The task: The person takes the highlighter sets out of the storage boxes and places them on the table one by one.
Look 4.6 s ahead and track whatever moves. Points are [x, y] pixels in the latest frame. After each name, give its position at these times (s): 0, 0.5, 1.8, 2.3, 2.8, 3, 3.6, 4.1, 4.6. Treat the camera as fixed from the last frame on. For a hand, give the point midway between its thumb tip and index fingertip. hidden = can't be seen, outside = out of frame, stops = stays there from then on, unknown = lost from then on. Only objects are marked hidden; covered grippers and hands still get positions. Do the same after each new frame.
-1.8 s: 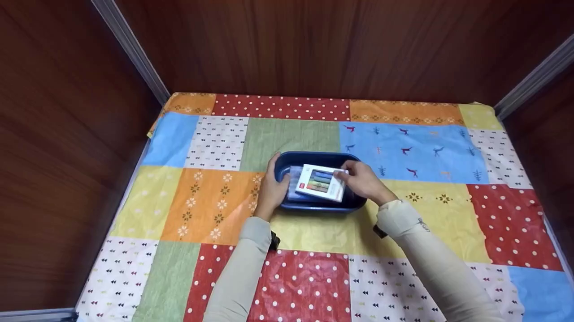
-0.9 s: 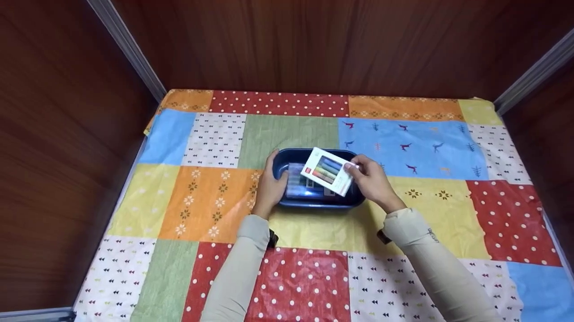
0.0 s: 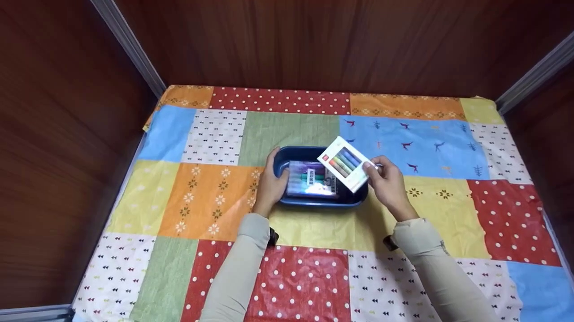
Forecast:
white cardboard highlighter box: [346, 165] [362, 160] [386, 166] [386, 176] [383, 182] stops
right hand: [370, 163] [386, 163] [402, 175] [402, 185] [398, 192] [397, 193] [396, 195] stops

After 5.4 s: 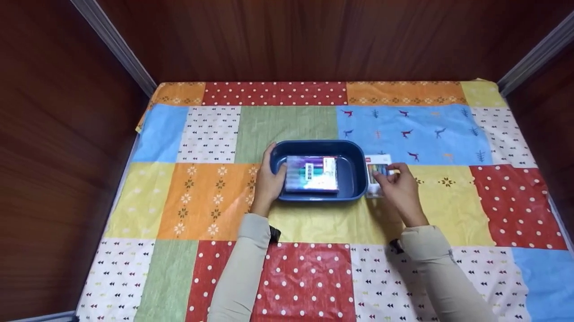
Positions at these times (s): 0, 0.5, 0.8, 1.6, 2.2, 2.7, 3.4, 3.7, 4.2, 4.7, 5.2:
right hand: [384, 168] [376, 163] [369, 162] [349, 157] [339, 157] [336, 158] [333, 158] [334, 158] [332, 161] [332, 163] [331, 169]

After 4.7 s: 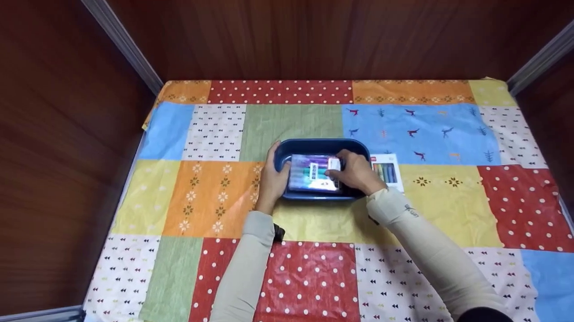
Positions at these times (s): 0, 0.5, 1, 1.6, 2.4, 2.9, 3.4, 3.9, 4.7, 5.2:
clear pack of dark-colored highlighters: [315, 173] [313, 177] [314, 178] [315, 180] [315, 184] [317, 184] [326, 179] [341, 167] [362, 158] [377, 148]
right hand: [337, 162] [335, 168] [337, 169] [337, 173] [338, 174] [341, 175] [350, 170] [365, 162] [388, 158] [407, 151]

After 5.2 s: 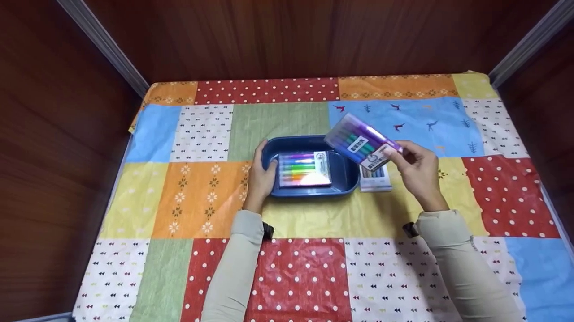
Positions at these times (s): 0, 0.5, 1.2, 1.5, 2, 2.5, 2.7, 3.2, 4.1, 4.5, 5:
clear pack of dark-colored highlighters: [361, 143] [377, 137] [397, 135] [403, 138] [414, 144] [413, 152] [409, 157] [408, 160] [408, 164] stops
right hand: [391, 145] [407, 142] [423, 146] [429, 148] [437, 153] [437, 162] [431, 165] [429, 171] [426, 183] [429, 184] [432, 176]

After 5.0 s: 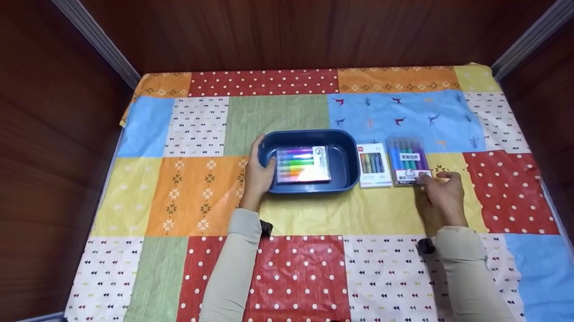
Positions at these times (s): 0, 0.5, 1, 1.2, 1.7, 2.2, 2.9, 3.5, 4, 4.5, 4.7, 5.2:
right hand: [433, 172] [419, 155] [386, 140] [373, 139] [349, 140] [338, 140] [323, 145] [321, 153] [323, 156] [327, 155] stops

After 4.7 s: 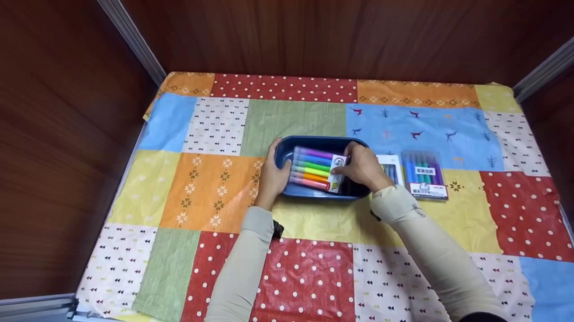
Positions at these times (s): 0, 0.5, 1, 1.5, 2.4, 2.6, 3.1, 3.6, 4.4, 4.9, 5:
clear pack of neon rainbow highlighters: [317, 169] [319, 168] [319, 167] [323, 165] [335, 157] [340, 153] [361, 144] [378, 138] [418, 131] [443, 134] [447, 133]
right hand: [343, 163] [343, 166] [342, 166] [345, 163] [358, 154] [362, 153] [384, 147] [402, 143] [442, 140] [465, 144] [469, 145]

